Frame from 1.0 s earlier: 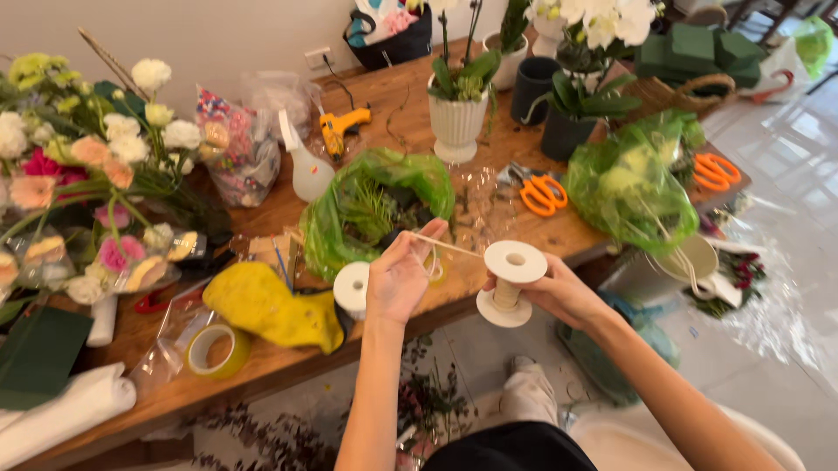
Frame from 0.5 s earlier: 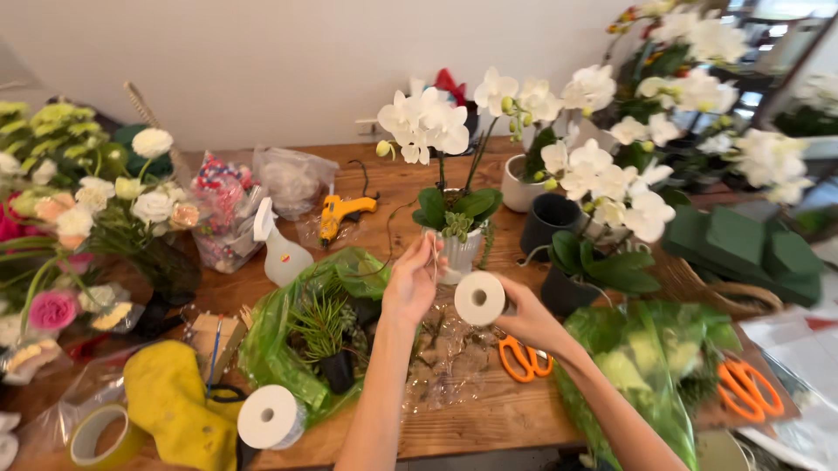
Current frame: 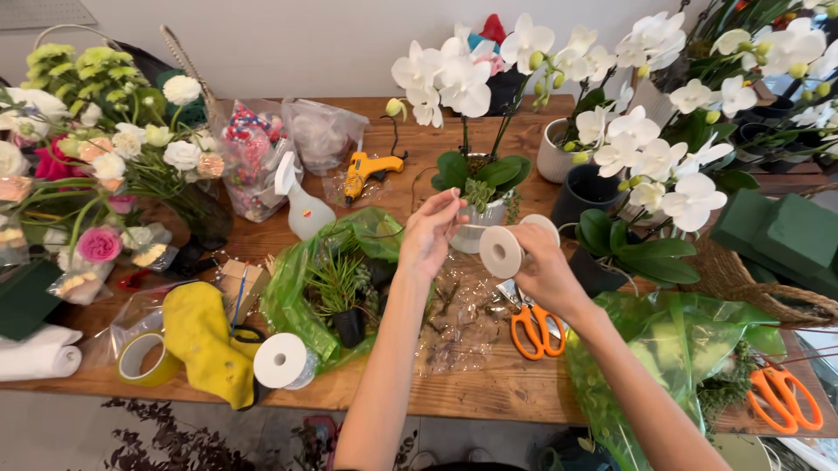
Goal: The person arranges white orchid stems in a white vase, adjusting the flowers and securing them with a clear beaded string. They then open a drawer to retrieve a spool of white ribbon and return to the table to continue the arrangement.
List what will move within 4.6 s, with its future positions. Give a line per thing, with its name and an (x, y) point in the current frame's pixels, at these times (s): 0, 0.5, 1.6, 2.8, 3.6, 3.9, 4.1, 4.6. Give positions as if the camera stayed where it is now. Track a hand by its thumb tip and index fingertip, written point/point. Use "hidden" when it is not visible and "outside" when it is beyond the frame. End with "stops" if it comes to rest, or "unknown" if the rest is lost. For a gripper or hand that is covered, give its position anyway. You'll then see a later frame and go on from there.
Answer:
white spool of cream string: (516, 246) (498, 166) (493, 338) (496, 365) (488, 374) (484, 379) stops
left hand: (462, 208)/(457, 194) (473, 133)/(468, 121) (416, 356)/(419, 344) (349, 304)/(401, 288) (430, 328)/(441, 285) (421, 292)/(420, 292) (414, 297)/(455, 287) (349, 269)/(364, 265)
right hand: (501, 268)/(497, 241) (484, 180)/(486, 154) (518, 321)/(513, 314) (517, 377)/(521, 333) (507, 300)/(477, 299) (484, 333)/(461, 291) (464, 318)/(474, 294) (587, 384)/(577, 318)

